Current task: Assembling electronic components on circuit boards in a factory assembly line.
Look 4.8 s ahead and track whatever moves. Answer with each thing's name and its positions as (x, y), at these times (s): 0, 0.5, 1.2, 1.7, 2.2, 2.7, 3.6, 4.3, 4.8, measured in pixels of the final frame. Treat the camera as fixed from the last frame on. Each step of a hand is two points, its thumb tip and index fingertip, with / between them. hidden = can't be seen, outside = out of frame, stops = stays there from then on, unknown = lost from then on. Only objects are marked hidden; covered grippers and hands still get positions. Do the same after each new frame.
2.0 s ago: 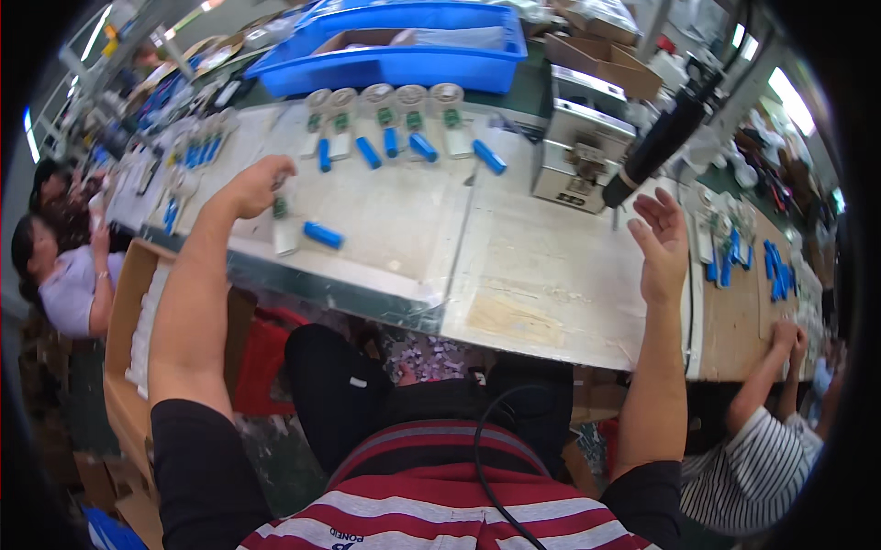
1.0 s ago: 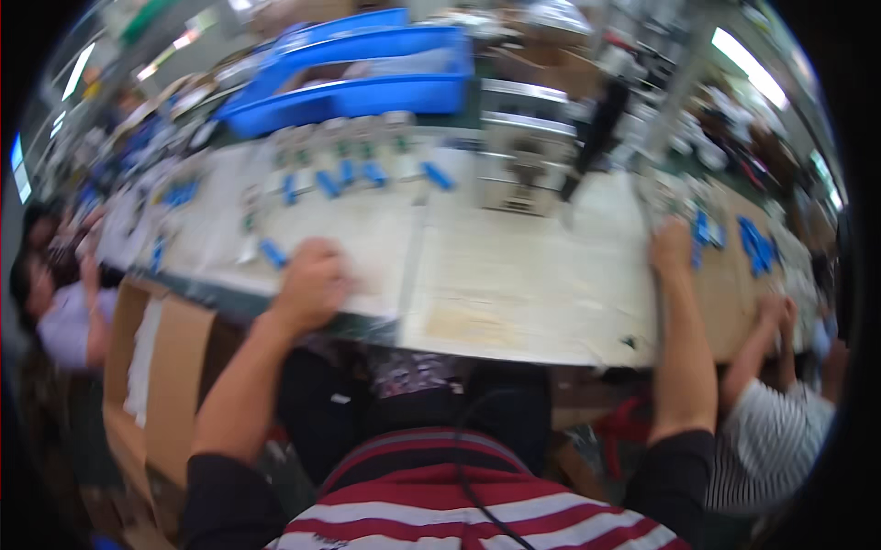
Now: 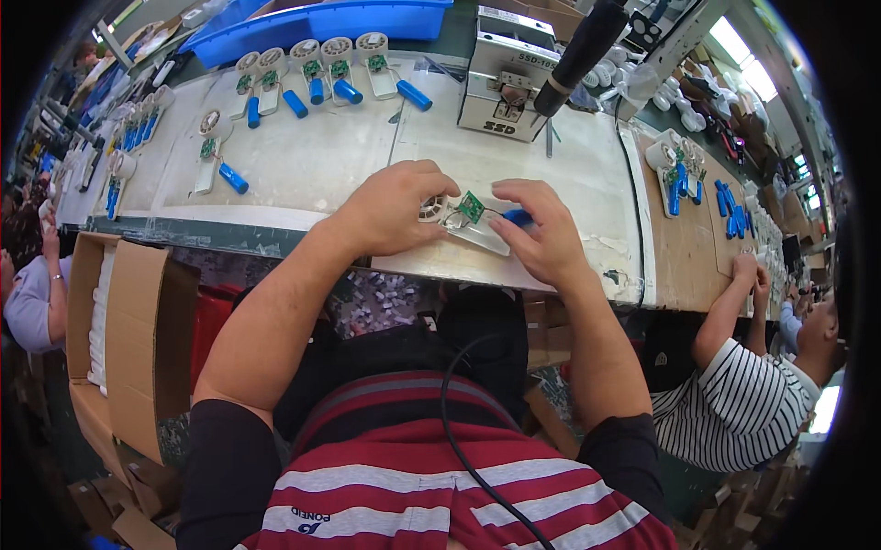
left hand: (441, 231)/(451, 193) (445, 228)/(459, 207) (456, 224)/(459, 211) (468, 224)/(470, 208) (458, 227)/(460, 206) (451, 228)/(456, 203) (457, 225)/(456, 206) (449, 237)/(461, 200) (457, 234)/(458, 211)
right hand: (497, 221)/(502, 197) (475, 242)/(465, 214) (484, 229)/(479, 204) (492, 229)/(488, 206) (479, 231)/(477, 204) (471, 238)/(468, 214) (479, 231)/(476, 205) (472, 239)/(469, 215) (473, 240)/(475, 218)

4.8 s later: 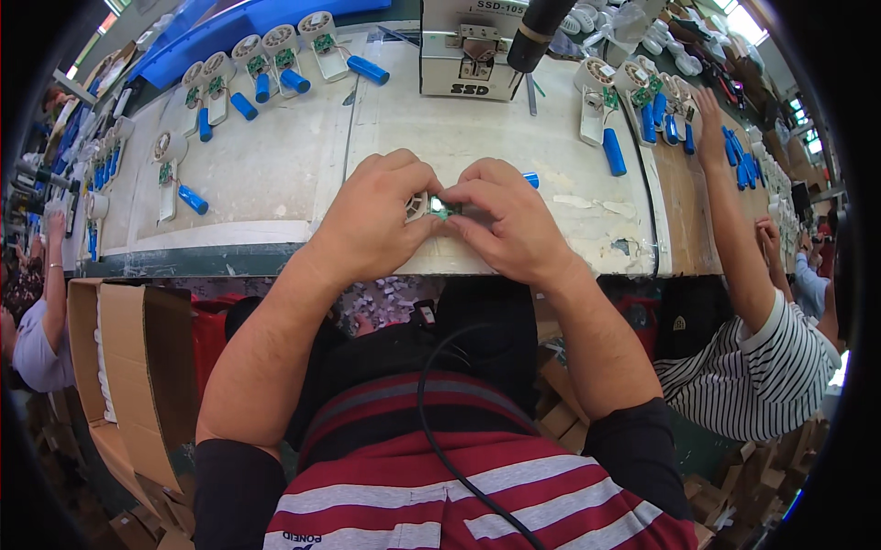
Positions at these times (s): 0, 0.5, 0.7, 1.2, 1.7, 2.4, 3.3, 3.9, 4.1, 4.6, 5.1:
white mini fan assembly with blue battery: (438, 208) (439, 205) (440, 205) (445, 209) (445, 207) (443, 207) (453, 203) (455, 201) (454, 201) (454, 201) hidden
black electric screwdriver: (540, 25) (540, 25) (540, 25) outside (554, 58) (536, 75) outside outside stops
right hand: (455, 224)/(453, 199) (448, 222)/(456, 203) (450, 223)/(456, 203) outside (478, 77)/(503, 19) (464, 104)/(484, 46) outside outside outside outside outside

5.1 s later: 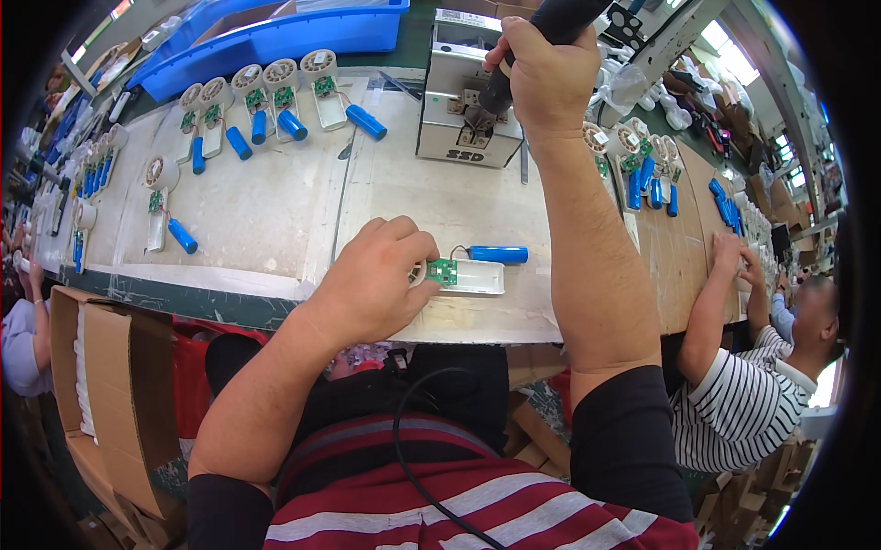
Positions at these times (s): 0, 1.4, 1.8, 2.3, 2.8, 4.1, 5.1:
white mini fan assembly with blue battery: hidden (442, 278) (442, 278) (442, 278) (442, 278) (434, 278) (425, 284)
black electric screwdriver: (538, 40) (618, 123) (636, 156) (665, 186) (669, 219) (524, 193) (579, 72)
right hand: (511, 19)/(530, 1) (596, 92)/(587, 15) (642, 128)/(595, 93) (702, 164)/(686, 43) (718, 208)/(691, 117) (441, 225)/(459, 157) (515, 247)/(543, 210)

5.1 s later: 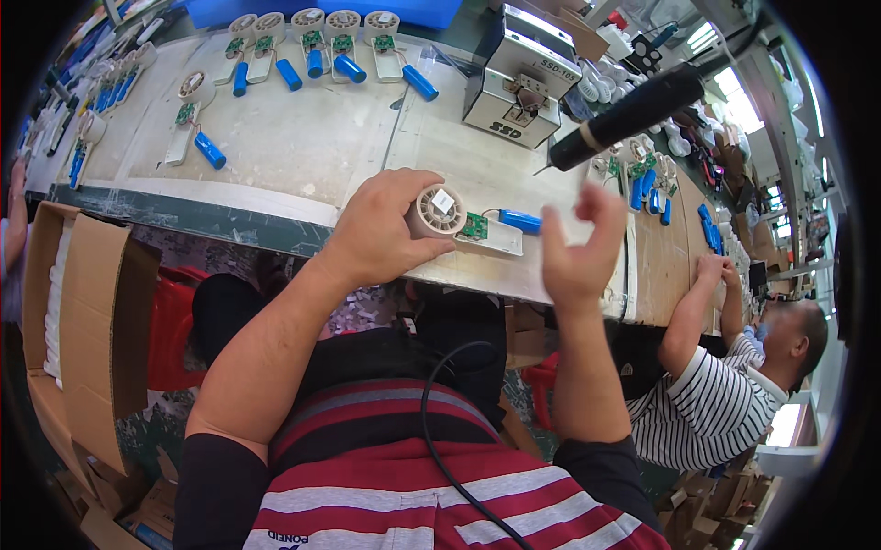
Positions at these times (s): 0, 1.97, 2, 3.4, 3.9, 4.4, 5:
white mini fan assembly with blue battery: (472, 225) (281, 129) (281, 125) (254, 114) stops
white mini fan assembly with blue battery: (604, 169) (604, 169) (604, 169) (480, 212) (475, 213) (468, 217) (465, 218)
left hand: (444, 247)/(439, 184) (342, 182)/(331, 163) (337, 179)/(324, 164) (440, 228)/(460, 196) (455, 223)/(461, 203) stops
right hand: (547, 212)/(577, 182) (602, 235)/(612, 229) (604, 229)/(615, 223) (509, 223)/(512, 197) (484, 231)/(488, 208) (477, 235)/(477, 213) (478, 233)/(474, 216)

